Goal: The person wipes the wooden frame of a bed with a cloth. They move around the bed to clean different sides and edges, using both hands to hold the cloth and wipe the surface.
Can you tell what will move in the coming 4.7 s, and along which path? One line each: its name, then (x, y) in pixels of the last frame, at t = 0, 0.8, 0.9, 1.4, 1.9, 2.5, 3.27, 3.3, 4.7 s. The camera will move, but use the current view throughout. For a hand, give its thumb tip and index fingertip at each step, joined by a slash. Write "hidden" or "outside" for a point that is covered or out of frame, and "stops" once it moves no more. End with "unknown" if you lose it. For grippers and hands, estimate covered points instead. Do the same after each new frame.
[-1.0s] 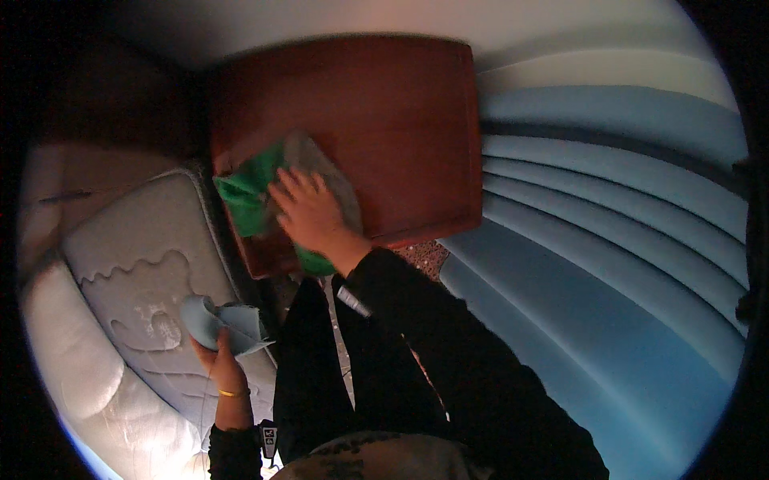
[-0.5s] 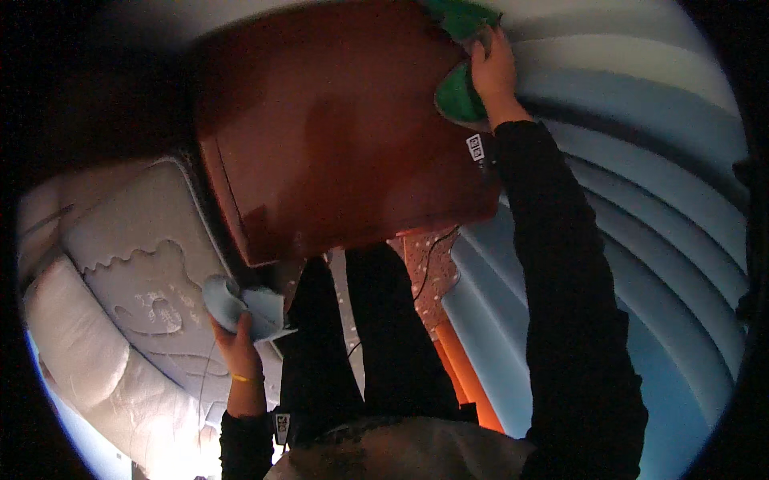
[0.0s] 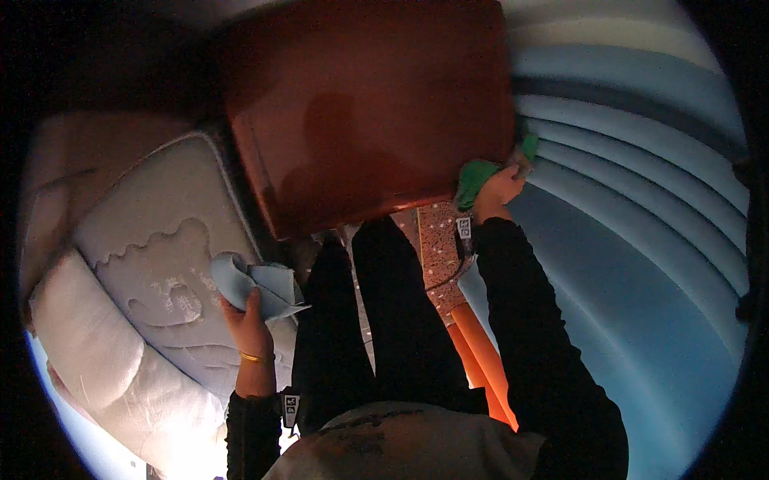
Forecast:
green and gray cleaning cloth: (493, 176) (285, 232) (294, 218) (287, 214) (371, 181) (302, 150) (323, 159) (320, 162) hidden
light blue cloth: (258, 287) (255, 341) (262, 348) (340, 354) (368, 358) (373, 352) (387, 317) (388, 316) (377, 328)
left hand: (252, 291)/(234, 276) (249, 346)/(240, 341) (258, 353)/(250, 349) (337, 360)/(331, 361) (365, 365)/(362, 365) (373, 357)/(368, 358) (378, 326)/(379, 314) (380, 323)/(381, 311) (367, 335)/(369, 324)
right hand: (515, 162)/(521, 162) (297, 200)/(274, 203) (295, 189)/(281, 196) (303, 224)/(288, 219) (364, 184)/(363, 178) (303, 162)/(291, 163) (317, 174)/(304, 166) (310, 177)/(297, 169) (389, 129)/(381, 121)

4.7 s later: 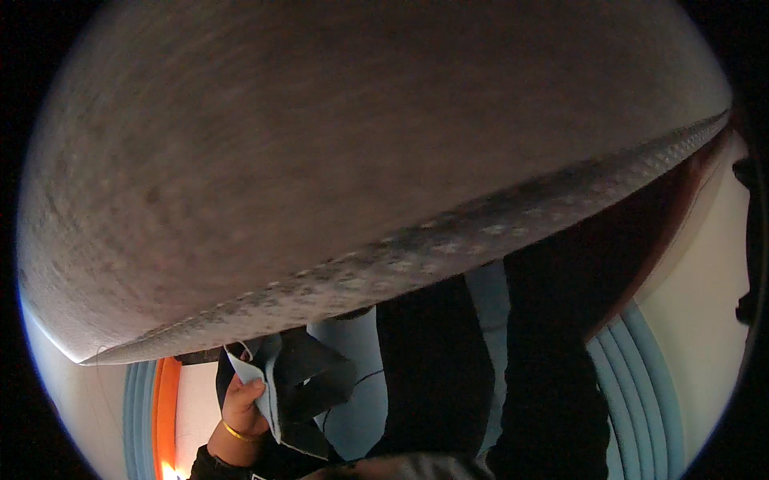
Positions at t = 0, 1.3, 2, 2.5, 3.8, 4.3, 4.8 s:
green and gray cleaning cloth: hidden (573, 311) (516, 178) (573, 203) (563, 319) (590, 317) (594, 338)
light blue cloth: (292, 384) (696, 348) (693, 377) (676, 389) (684, 362) hidden hidden
left hand: (264, 380)/(265, 345) (707, 334)/(715, 303) (717, 315)/(697, 349) (693, 362)/(696, 372) (698, 337)/(712, 321) unknown
right hand: (517, 211)/(523, 197) (588, 336)/(593, 332) (552, 246)/(546, 230) (626, 305)/(623, 282) (629, 349)/(620, 326) (635, 337)/(616, 328) (624, 344)/(605, 340)

